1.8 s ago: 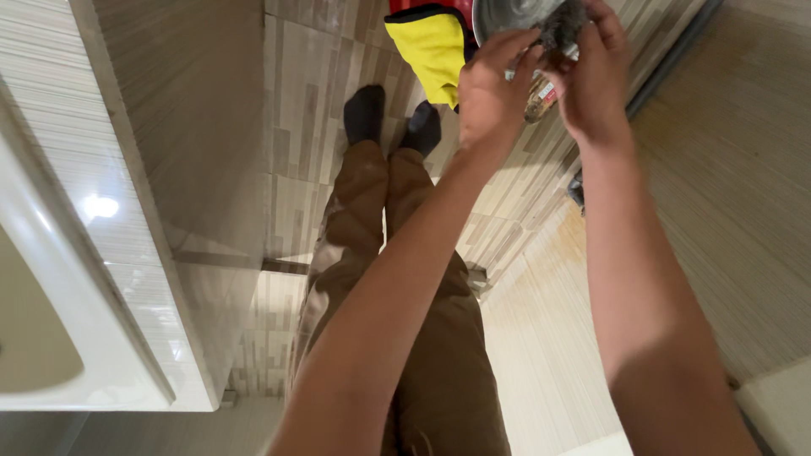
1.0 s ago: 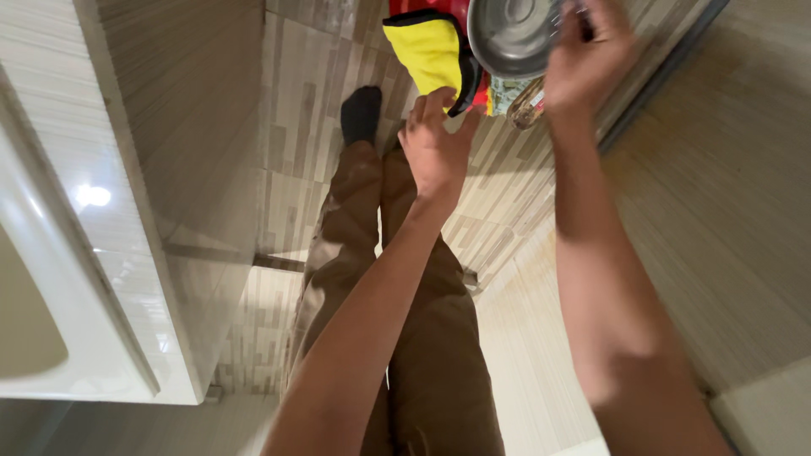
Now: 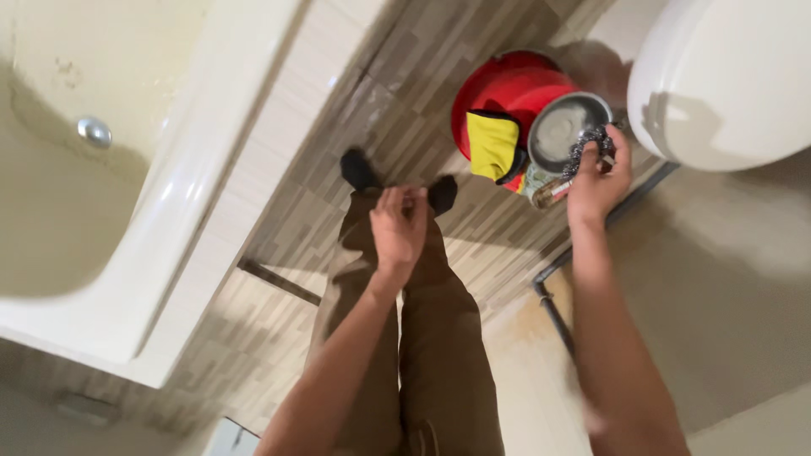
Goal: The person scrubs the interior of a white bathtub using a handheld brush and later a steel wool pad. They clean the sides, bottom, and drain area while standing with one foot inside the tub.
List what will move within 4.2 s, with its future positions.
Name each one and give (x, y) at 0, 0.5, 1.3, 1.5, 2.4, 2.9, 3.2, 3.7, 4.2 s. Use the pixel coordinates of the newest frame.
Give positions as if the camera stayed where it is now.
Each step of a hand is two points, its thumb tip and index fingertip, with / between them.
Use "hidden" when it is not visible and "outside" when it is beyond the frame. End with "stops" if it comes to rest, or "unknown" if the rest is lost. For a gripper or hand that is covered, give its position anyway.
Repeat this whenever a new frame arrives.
steel wool scouring pad: (592, 146) (186, 96) (231, 21) (191, 127) (206, 70) (230, 30) (202, 132) (215, 108) (236, 61)
left hand: (421, 192)/(414, 191) (142, 168)/(140, 170) (150, 175)/(149, 175) (147, 173)/(146, 174) (152, 175)/(148, 175) (157, 178)/(152, 179) (159, 178)/(153, 179) (153, 169)/(148, 169) (151, 166)/(148, 169)
right hand: (588, 147)/(606, 130) (222, 117)/(189, 98) (223, 27)/(227, 9) (198, 123)/(186, 105) (205, 71)/(204, 64) (230, 37)/(230, 32) (204, 122)/(201, 121) (215, 95)/(213, 93) (235, 52)/(237, 54)

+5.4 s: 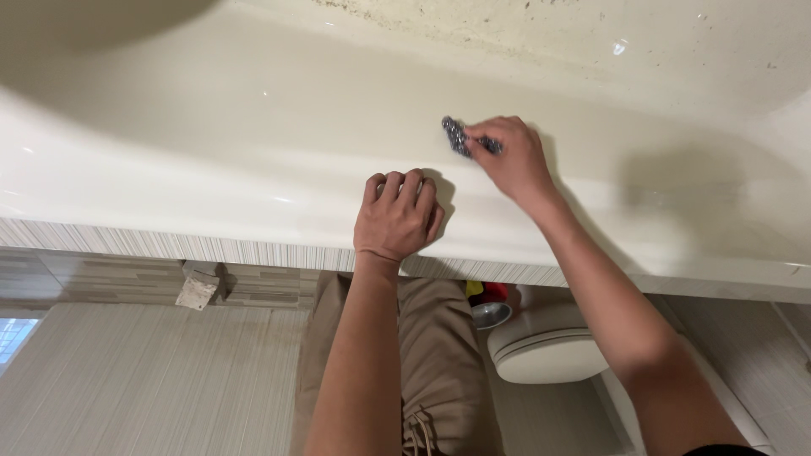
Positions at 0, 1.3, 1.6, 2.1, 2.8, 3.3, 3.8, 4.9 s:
steel wool scouring pad: (464, 138) (644, 243) (579, 240) (686, 244) (682, 249) (746, 225) (738, 201) (758, 212)
left hand: (434, 199)/(422, 189) (440, 196)/(435, 182) (452, 202)/(451, 186) (456, 195)/(459, 183) (642, 227)/(624, 244) (630, 220)/(615, 242) (637, 224)/(625, 244) (642, 225)/(630, 240)
right hand: (480, 142)/(478, 134) (631, 252)/(641, 253) (582, 258)/(598, 251) (665, 251)/(688, 248) (677, 263)/(694, 253) (740, 232)/(747, 224) (730, 209)/(736, 203) (750, 213)/(753, 211)

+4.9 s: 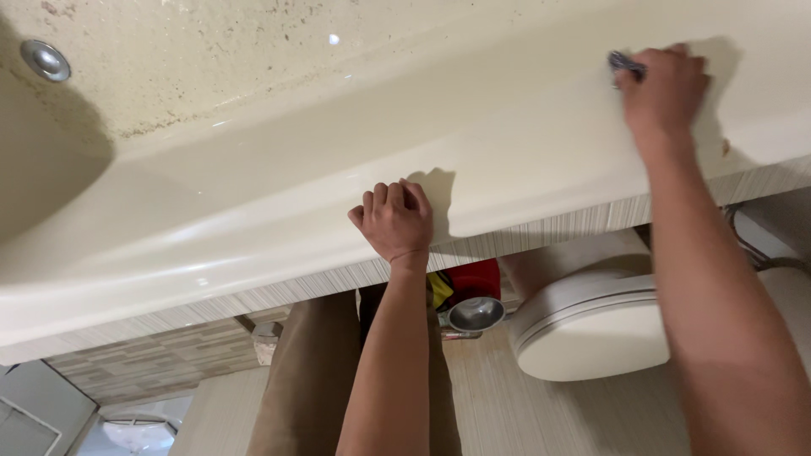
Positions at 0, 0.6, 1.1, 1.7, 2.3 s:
steel wool scouring pad: (623, 66) (561, 135) (611, 103) (654, 98) (594, 105)
right hand: (612, 74)/(618, 68) (561, 150)/(568, 128) (600, 125)/(612, 97) (648, 114)/(665, 90) (592, 129)/(593, 105)

